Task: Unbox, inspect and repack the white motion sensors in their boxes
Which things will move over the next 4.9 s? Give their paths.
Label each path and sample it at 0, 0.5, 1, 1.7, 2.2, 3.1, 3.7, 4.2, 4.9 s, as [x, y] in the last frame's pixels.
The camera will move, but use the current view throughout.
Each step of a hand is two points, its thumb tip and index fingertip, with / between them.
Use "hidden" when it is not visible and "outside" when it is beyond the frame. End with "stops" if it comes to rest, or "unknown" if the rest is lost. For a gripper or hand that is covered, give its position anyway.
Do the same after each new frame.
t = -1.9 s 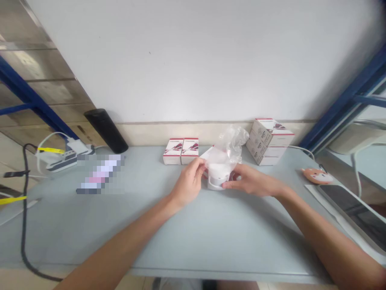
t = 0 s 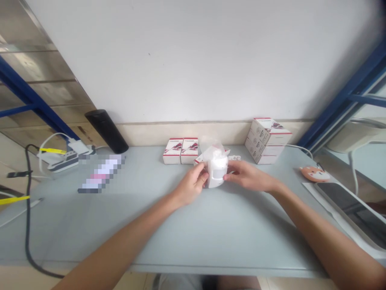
white motion sensor in clear plastic bag: [217, 172] [218, 169] [218, 168] [220, 170] [218, 170] [205, 157] [196, 152] [200, 153] [208, 158]
left hand: [211, 173]/[212, 173] [217, 177]/[216, 166] [215, 174]/[212, 164] [218, 185]/[215, 170] [221, 183]/[215, 173] [199, 152]/[204, 155] [194, 153]/[193, 152] [197, 153]/[196, 153] [213, 171]/[192, 141]
right hand: [222, 179]/[214, 173] [228, 168]/[216, 165] [227, 170]/[220, 163] [229, 179]/[219, 168] [223, 189]/[215, 176] [221, 163]/[224, 171] [217, 165]/[221, 170] [218, 163]/[217, 166] [225, 155]/[228, 161]

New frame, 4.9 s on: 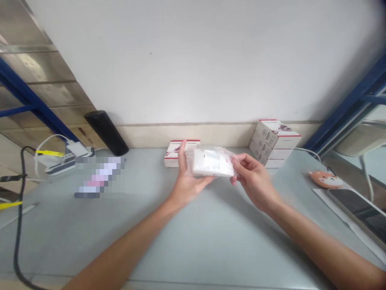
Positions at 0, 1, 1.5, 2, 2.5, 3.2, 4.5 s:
white motion sensor in clear plastic bag: [212, 163] [217, 160] [217, 169] [226, 167] [215, 164] [211, 179] [233, 145]
red and white sensor box: [213, 161] [213, 161] [213, 161] [213, 161] [213, 161] [213, 161] [216, 172]
left hand: [218, 176]/[194, 144] [210, 169]/[205, 153] [208, 164]/[208, 154] [218, 177]/[223, 156] [205, 158]/[207, 176] [197, 154]/[205, 166] [214, 183]/[218, 167]
right hand: [231, 159]/[234, 165] [235, 153]/[240, 167] [232, 155]/[239, 169] [235, 166]/[233, 165] [229, 160]/[233, 168] [224, 202]/[209, 159] [237, 156]/[247, 155]

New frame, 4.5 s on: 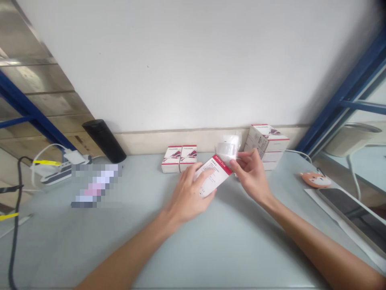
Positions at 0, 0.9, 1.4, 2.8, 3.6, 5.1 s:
white motion sensor in clear plastic bag: [227, 150] [220, 151] [216, 151] [213, 164] hidden hidden
red and white sensor box: [211, 176] [209, 175] [207, 176] [210, 178] [218, 191] [217, 189]
small white mounting bracket: [239, 170] [239, 170] [239, 170] hidden hidden [235, 162]
left hand: [211, 187]/[214, 171] [214, 187]/[204, 169] [212, 184]/[203, 168] [219, 193]/[201, 156] [217, 192]/[210, 175] [214, 184]/[207, 182]
right hand: [231, 160]/[241, 159] [226, 165]/[229, 164] [224, 169]/[222, 159] [224, 166]/[227, 151] [223, 178]/[219, 177] [237, 160]/[237, 158]

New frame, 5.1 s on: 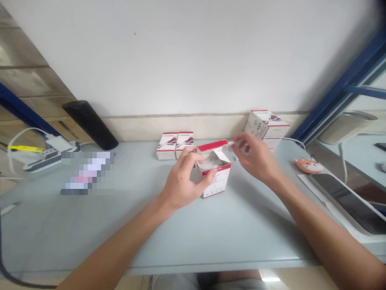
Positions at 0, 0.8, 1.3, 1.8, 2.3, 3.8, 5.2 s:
red and white sensor box: [215, 174] [214, 173] [213, 173] [213, 173] [214, 172] [200, 166] [206, 169]
small white mounting bracket: [232, 148] [222, 164] [215, 163] [212, 169] hidden [201, 160] [209, 165]
left hand: [211, 170]/[204, 168] [217, 178]/[209, 168] [222, 183]/[212, 170] [222, 183]/[212, 174] [218, 179]/[212, 169] [207, 167]/[198, 155] [212, 174]/[210, 157]
right hand: [234, 147]/[234, 144] [228, 165]/[228, 169] [227, 166]/[219, 170] [226, 170]/[214, 169] [224, 170]/[208, 167] [213, 171]/[208, 168] [222, 159]/[218, 155]

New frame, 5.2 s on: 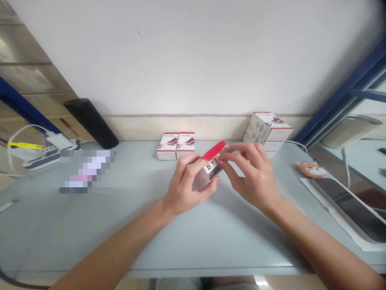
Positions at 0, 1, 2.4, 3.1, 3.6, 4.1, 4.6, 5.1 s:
red and white sensor box: [207, 170] [204, 165] [211, 175] [209, 175] [194, 149] [169, 136] [166, 132] [167, 136]
small white mounting bracket: [210, 166] [204, 156] hidden hidden hidden hidden hidden hidden
left hand: [214, 175]/[212, 158] [208, 167]/[194, 146] [206, 169]/[209, 157] [203, 162]/[204, 161] [170, 140]/[171, 142] [159, 137]/[157, 136] [171, 142]/[159, 134] [171, 142]/[154, 129]
right hand: [224, 160]/[220, 156] [222, 164]/[212, 150] [221, 166]/[218, 163] [218, 167]/[211, 158] [208, 170]/[207, 149] [173, 152]/[161, 142] [262, 131]/[257, 120] [267, 133]/[277, 124]

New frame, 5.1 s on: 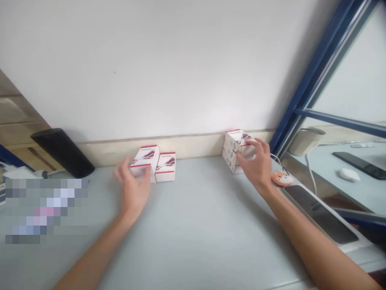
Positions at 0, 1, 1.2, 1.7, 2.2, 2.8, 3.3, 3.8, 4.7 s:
red and white sensor box: [240, 142] [188, 189] [188, 187] [184, 189] [188, 186] [187, 190] [184, 188] [187, 187] [174, 190]
white motion sensor in clear plastic bag: hidden hidden hidden hidden [196, 182] [202, 176] [207, 171] [212, 168] [205, 172]
left hand: [149, 168]/[131, 157] [182, 196]/[185, 176] [183, 196]/[184, 176] [180, 196]/[188, 186] [176, 196]/[187, 176] [181, 200]/[196, 187] [183, 198]/[188, 184] [179, 194]/[189, 189] [190, 197]/[187, 180]
right hand: [238, 152]/[245, 143] [194, 204]/[192, 175] [198, 199]/[193, 178] [216, 182]/[206, 170] [215, 180]/[204, 187] [204, 187]/[199, 182] [219, 165]/[219, 167] [216, 163]/[224, 158] [213, 167]/[219, 157]

